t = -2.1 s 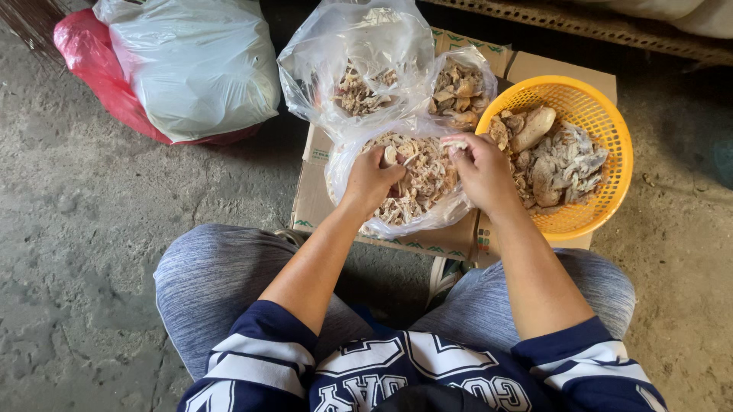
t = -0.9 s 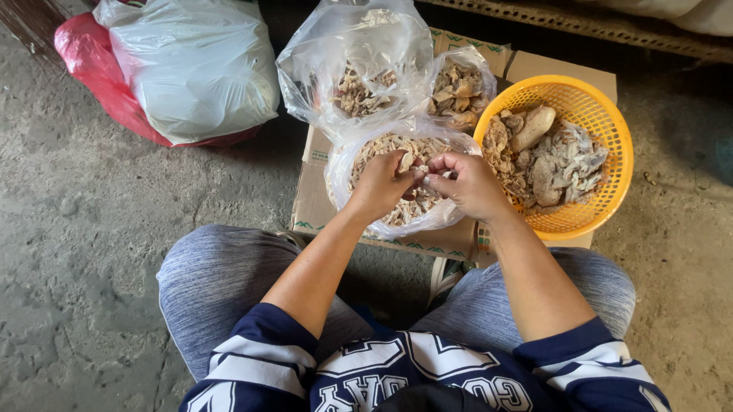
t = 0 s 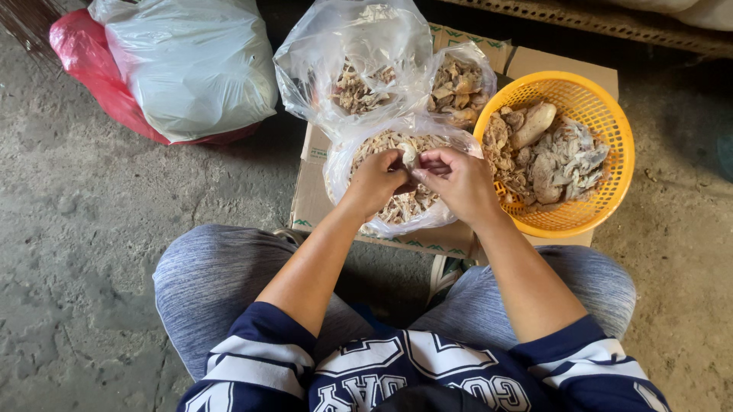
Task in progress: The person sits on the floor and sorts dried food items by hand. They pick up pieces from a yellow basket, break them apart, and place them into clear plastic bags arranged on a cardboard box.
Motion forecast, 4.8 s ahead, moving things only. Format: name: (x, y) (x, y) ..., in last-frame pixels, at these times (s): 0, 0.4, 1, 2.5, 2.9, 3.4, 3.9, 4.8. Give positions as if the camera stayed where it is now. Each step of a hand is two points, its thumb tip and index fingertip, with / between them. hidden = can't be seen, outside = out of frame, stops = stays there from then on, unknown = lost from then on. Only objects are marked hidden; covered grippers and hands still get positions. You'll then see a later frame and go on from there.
small pale piece of meat: (409, 157) (413, 158) (402, 168) (397, 156) (405, 157) (414, 172) (417, 165) hidden
left hand: (408, 173)/(413, 169) (417, 182)/(409, 175) (412, 179)/(410, 160) (408, 171)/(404, 164) (404, 170)/(405, 164) (413, 169)/(407, 170) (406, 175)/(407, 170) (399, 170)/(397, 185)
right hand: (417, 174)/(420, 158) (422, 170)/(423, 163) (449, 157)/(449, 148) (419, 183)/(427, 177) (427, 181)/(425, 159) (422, 178)/(419, 161) (429, 180)/(415, 142) (421, 172)/(415, 151)

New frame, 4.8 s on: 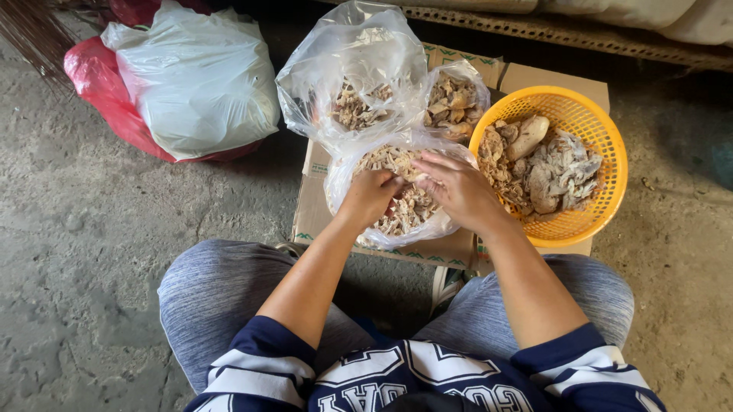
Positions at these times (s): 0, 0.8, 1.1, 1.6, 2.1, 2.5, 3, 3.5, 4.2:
left hand: (398, 181)/(396, 195) (408, 194)/(413, 187) (375, 181)/(395, 165) (385, 177)/(398, 159) (392, 173)/(398, 176) (381, 169)/(389, 164) (383, 174)/(386, 173) (391, 166)/(399, 161) (370, 170)/(372, 156)
right hand: (420, 183)/(412, 162) (424, 196)/(433, 203) (437, 190)/(432, 195) (444, 189)/(447, 188) (575, 169)/(577, 170) (574, 166)/(569, 159) (511, 161)/(512, 159) (478, 170)/(482, 162) (435, 209)/(422, 207)

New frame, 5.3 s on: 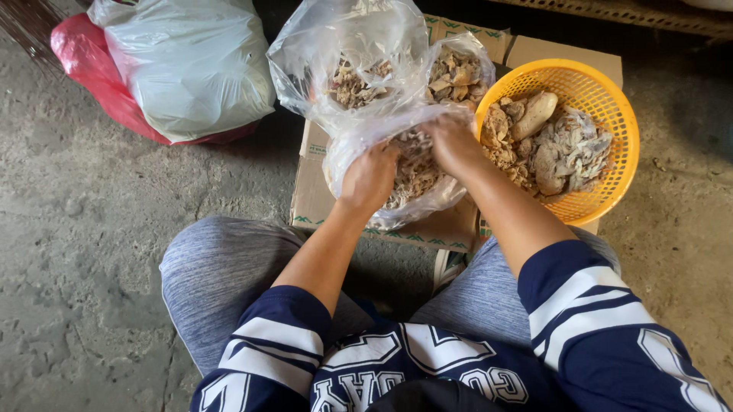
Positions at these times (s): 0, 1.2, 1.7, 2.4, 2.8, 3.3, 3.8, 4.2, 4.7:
beige chunk of meat: hidden hidden hidden (555, 138) (517, 133) (438, 147) (430, 163) (429, 153) (429, 153)
left hand: (388, 162)/(392, 157) (399, 193)/(405, 191) (411, 184)/(409, 174) (419, 181)/(414, 174) (430, 184)/(427, 175) (430, 161)/(430, 157) (413, 167)/(420, 151) (423, 166)/(417, 143) (426, 168)/(424, 158)
right hand: (445, 137)/(423, 128) (547, 110)/(548, 110) (501, 138)/(507, 110) (555, 130)/(544, 124) (515, 133)/(514, 124) (443, 157)/(438, 146) (455, 162)/(442, 152) (439, 175)/(443, 146) (439, 171)/(439, 161)

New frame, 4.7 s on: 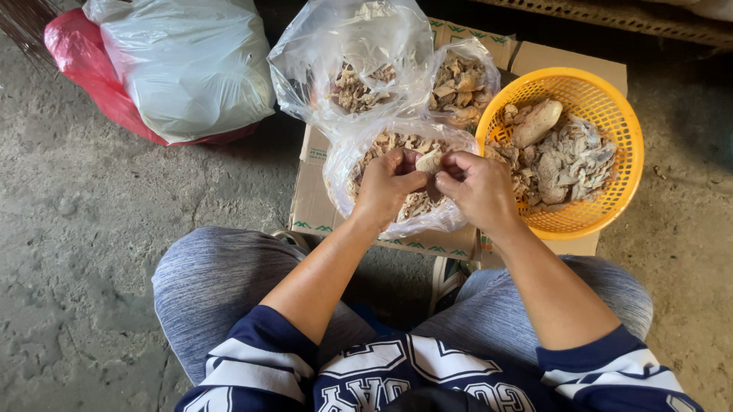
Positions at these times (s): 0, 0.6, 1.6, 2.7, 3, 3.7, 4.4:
beige chunk of meat: (428, 161) (426, 167) (434, 170) (405, 164) (414, 163) (424, 175) (419, 169)
left hand: (425, 176)/(423, 166) (426, 183)/(420, 176) (427, 184)/(423, 172) (407, 152)/(403, 161) (403, 154)/(399, 154) (422, 173)/(413, 163) (420, 179)/(413, 162)
right hand: (438, 179)/(438, 169) (439, 173)/(438, 165) (431, 175)/(432, 157) (446, 153)/(441, 148) (429, 177)/(429, 159) (432, 178)/(433, 170) (434, 181)/(431, 167)

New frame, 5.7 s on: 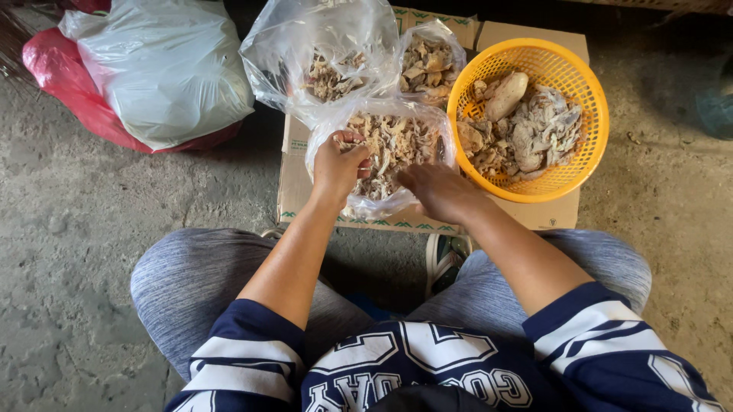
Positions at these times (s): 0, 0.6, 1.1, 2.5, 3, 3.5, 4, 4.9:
beige chunk of meat: (353, 149) (377, 158) (393, 156) (397, 158) (394, 157) (392, 153) (400, 151) (394, 148)
left hand: (366, 148)/(360, 141) (384, 161)/(383, 154) (395, 157)/(397, 153) (388, 163)/(386, 153) (395, 156)/(392, 152) (392, 149)/(391, 152) (401, 149)/(400, 148) (398, 146)/(397, 146)
right hand: (417, 207)/(397, 184) (412, 159)/(408, 144) (431, 143)/(429, 135) (410, 165)/(410, 157) (406, 159)/(406, 158) (401, 164)/(397, 151) (416, 151)/(412, 145) (402, 166)/(405, 159)

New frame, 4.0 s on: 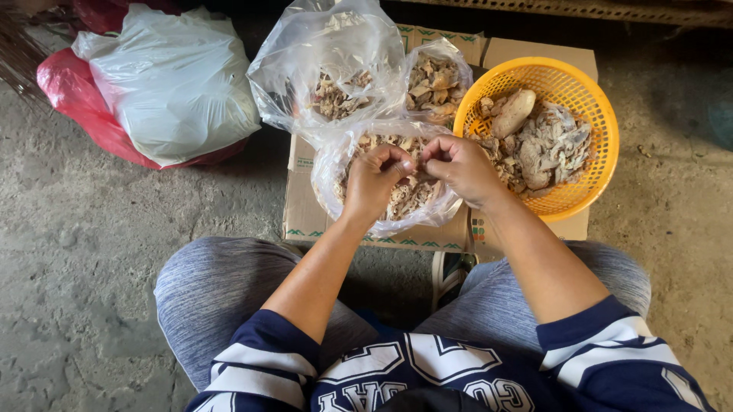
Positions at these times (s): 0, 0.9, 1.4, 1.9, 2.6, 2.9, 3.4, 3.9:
beige chunk of meat: (409, 166) (403, 162) (395, 160) (380, 154) (409, 168) (397, 168) (403, 169) (396, 167)
left hand: (410, 164)/(409, 163) (407, 161)/(406, 161) (392, 154)/(392, 153) (382, 150)/(383, 152) (405, 170)/(406, 170) (406, 173)/(404, 175) (403, 173)/(405, 172) (401, 174)/(394, 174)
right hand: (425, 166)/(421, 160) (412, 180)/(414, 173) (413, 167)/(408, 159) (426, 156)/(418, 146) (416, 172)/(415, 162) (427, 155)/(426, 154) (412, 174)/(415, 166) (410, 166)/(404, 156)

